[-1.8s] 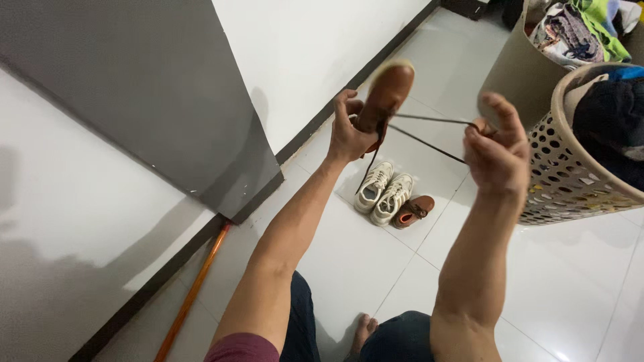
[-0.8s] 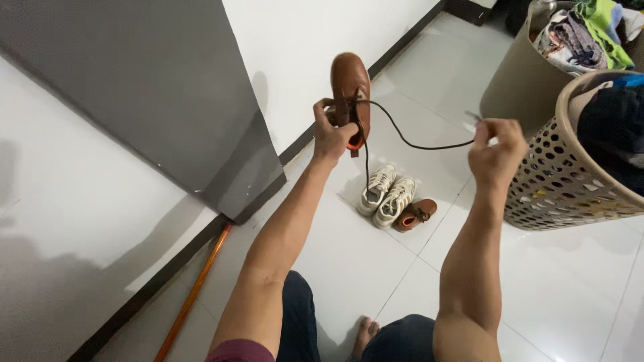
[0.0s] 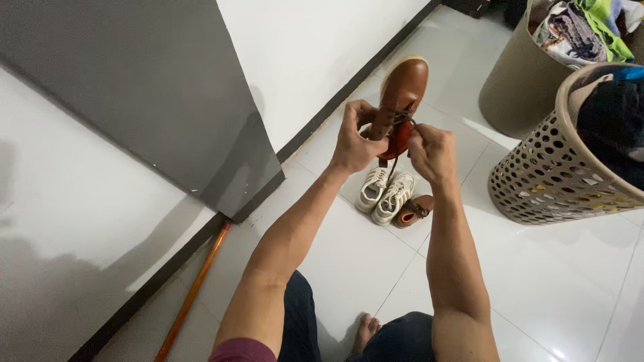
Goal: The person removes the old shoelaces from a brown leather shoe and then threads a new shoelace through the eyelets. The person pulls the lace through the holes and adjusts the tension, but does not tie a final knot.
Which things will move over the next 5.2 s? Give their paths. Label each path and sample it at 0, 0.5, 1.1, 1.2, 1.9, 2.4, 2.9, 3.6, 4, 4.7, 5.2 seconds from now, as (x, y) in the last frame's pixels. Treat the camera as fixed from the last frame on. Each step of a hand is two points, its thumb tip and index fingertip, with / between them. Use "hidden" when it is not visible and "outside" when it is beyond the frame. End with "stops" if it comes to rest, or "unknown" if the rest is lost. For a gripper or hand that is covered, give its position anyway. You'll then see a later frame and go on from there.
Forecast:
brown leather shoe: (401, 106) (396, 110) (400, 121) (401, 121) (405, 121) (400, 133) (400, 134) (400, 135) (396, 143) (390, 138) (399, 112)
dark brown shoelace: (401, 118) (396, 118) (403, 125) (404, 126) (415, 134) (405, 149) (412, 140) (406, 147) (405, 158) (401, 148) (409, 110)
left hand: (386, 136)/(371, 110) (394, 139)/(373, 117) (393, 150)/(378, 127) (391, 150)/(378, 127) (393, 150)/(379, 129) (402, 153)/(382, 131) (394, 157)/(377, 132) (394, 156)/(377, 133) (396, 160)/(379, 136) (381, 144)/(372, 131) (391, 128)/(383, 117)
right hand: (417, 133)/(410, 140) (404, 129)/(412, 128) (409, 133)/(411, 129) (412, 132)/(412, 129) (425, 122)/(428, 115) (411, 131)/(408, 130) (424, 136)/(422, 119) (438, 137)/(439, 112) (408, 131)/(404, 130) (407, 127)/(412, 104) (397, 135)/(404, 134)

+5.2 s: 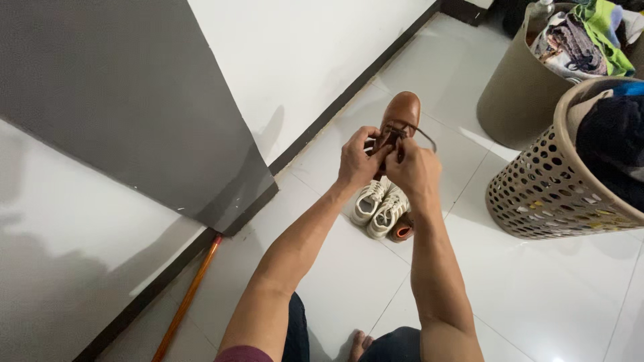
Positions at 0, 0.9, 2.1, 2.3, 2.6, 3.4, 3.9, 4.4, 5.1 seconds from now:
brown leather shoe: (396, 129) (397, 122) (402, 120) (399, 123) (394, 127) (386, 145) (345, 159) (367, 142) (380, 131)
dark brown shoelace: (406, 128) (401, 117) (412, 120) (405, 120) (402, 121) (410, 132) (350, 204) (371, 145) (384, 135)
left hand: (388, 146)/(379, 134) (373, 119)/(369, 124) (387, 136)/(384, 125) (384, 135)/(380, 127) (380, 136)/(377, 129) (395, 123)/(409, 68) (396, 135)/(407, 127) (363, 150)/(357, 146) (378, 138)/(375, 136)
right hand: (394, 152)/(401, 151) (406, 145)/(407, 140) (403, 143)/(407, 149) (399, 145)/(401, 151) (396, 145)/(400, 150) (395, 158)/(398, 158) (363, 172)/(362, 171) (374, 163)/(377, 161) (386, 153)/(389, 160)

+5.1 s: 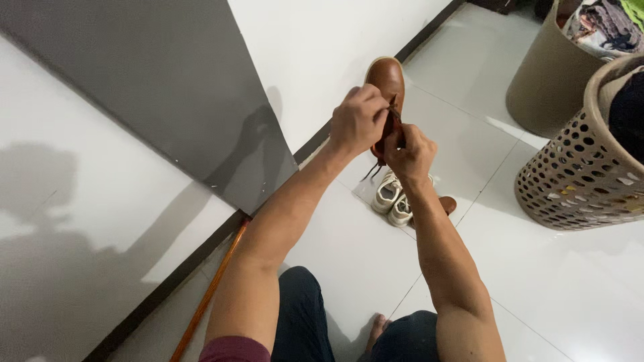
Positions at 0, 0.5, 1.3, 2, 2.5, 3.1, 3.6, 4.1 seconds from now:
brown leather shoe: (388, 105) (427, 95) (411, 95) (404, 98) (397, 73) (435, 95) (427, 149) (425, 167)
dark brown shoelace: (392, 109) (377, 145) (414, 103) (410, 106) (395, 166) (403, 126) (418, 163) (430, 177)
left hand: (386, 111)/(384, 109) (357, 212)/(336, 196) (406, 109)/(402, 106) (400, 112)/(398, 107) (419, 108)/(416, 98) (394, 168)/(371, 160) (426, 171)/(405, 125) (424, 189)/(412, 146)
right hand: (395, 127)/(398, 134) (434, 123)/(437, 122) (417, 121)/(418, 124) (416, 122)/(418, 121) (407, 123)/(413, 131) (442, 119)/(446, 120) (434, 173)/(437, 173) (435, 184)/(437, 181)

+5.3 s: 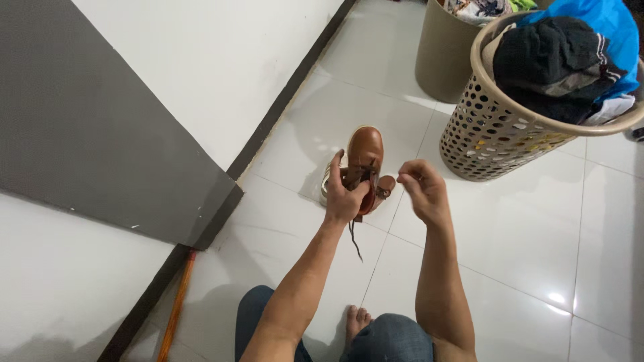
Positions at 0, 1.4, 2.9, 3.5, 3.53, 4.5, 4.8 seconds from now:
dark brown shoelace: (364, 175) (374, 175) (382, 168) (380, 159) (373, 162) (374, 169) (388, 170)
right hand: (401, 175)/(401, 172) (380, 173)/(380, 174) (391, 180)/(400, 168) (417, 174)/(445, 145) (414, 177)/(436, 154) (380, 168)/(378, 173) (406, 158)/(403, 165)

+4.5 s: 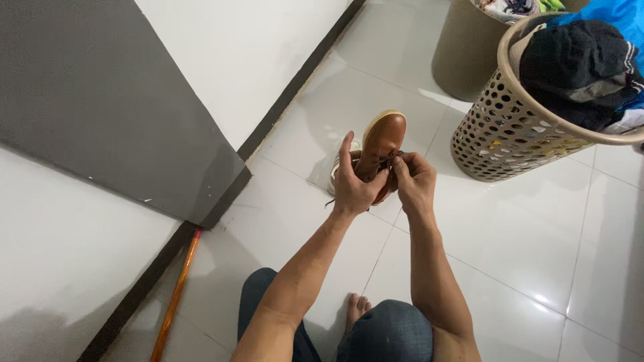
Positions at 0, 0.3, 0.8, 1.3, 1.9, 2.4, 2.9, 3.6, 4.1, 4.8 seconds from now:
brown leather shoe: (379, 153) (384, 153) (384, 155) (390, 156) (394, 161) (394, 160) (385, 155) (396, 154) (398, 155) (411, 152)
dark brown shoelace: (389, 159) (403, 161) (405, 156) (412, 157) (418, 158) (406, 158) (391, 153) (394, 157) (396, 153) (395, 147)
left hand: (384, 170)/(350, 131) (387, 172)/(358, 131) (392, 177)/(364, 135) (386, 165)/(370, 137) (387, 174)/(371, 150) (392, 173)/(373, 145) (377, 162)/(364, 140) (391, 170)/(372, 140) (400, 151)/(397, 145) (282, 125)/(264, 118)
right hand: (396, 158)/(393, 163) (423, 150)/(420, 156) (420, 157)/(417, 159) (435, 152)/(431, 159) (449, 150)/(447, 157) (422, 154)/(419, 160) (450, 162)/(452, 167) (422, 160)/(419, 156) (415, 162)/(414, 163) (434, 161)/(433, 164)

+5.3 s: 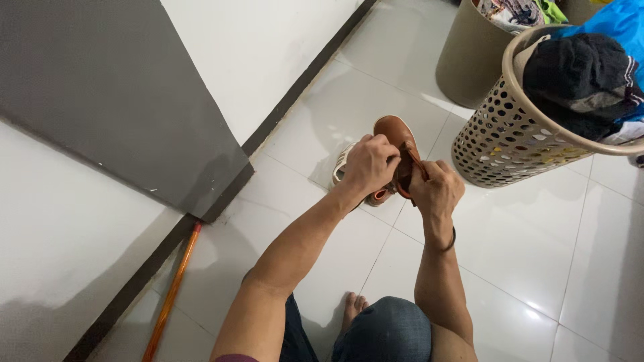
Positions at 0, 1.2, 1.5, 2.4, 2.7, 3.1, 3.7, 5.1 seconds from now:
brown leather shoe: (402, 155) (391, 146) (383, 147) (384, 155) (391, 157) (385, 153) (396, 164) (392, 162)
dark brown shoelace: (401, 155) (391, 152) (387, 147) (388, 157) (395, 155) (384, 154) (403, 161) (401, 159)
left hand: (398, 159)/(395, 157) (395, 168)/(365, 116) (386, 168)/(356, 123) (383, 175)/(355, 125) (380, 173)/(357, 126) (379, 170)/(352, 123) (385, 183)/(362, 128) (395, 175)/(351, 124)
right hand: (420, 163)/(420, 167) (406, 163)/(406, 168) (397, 161)/(407, 150) (392, 165)/(395, 156) (404, 158)/(403, 157) (407, 159)/(410, 151) (425, 147)/(425, 148) (431, 145)/(430, 154)

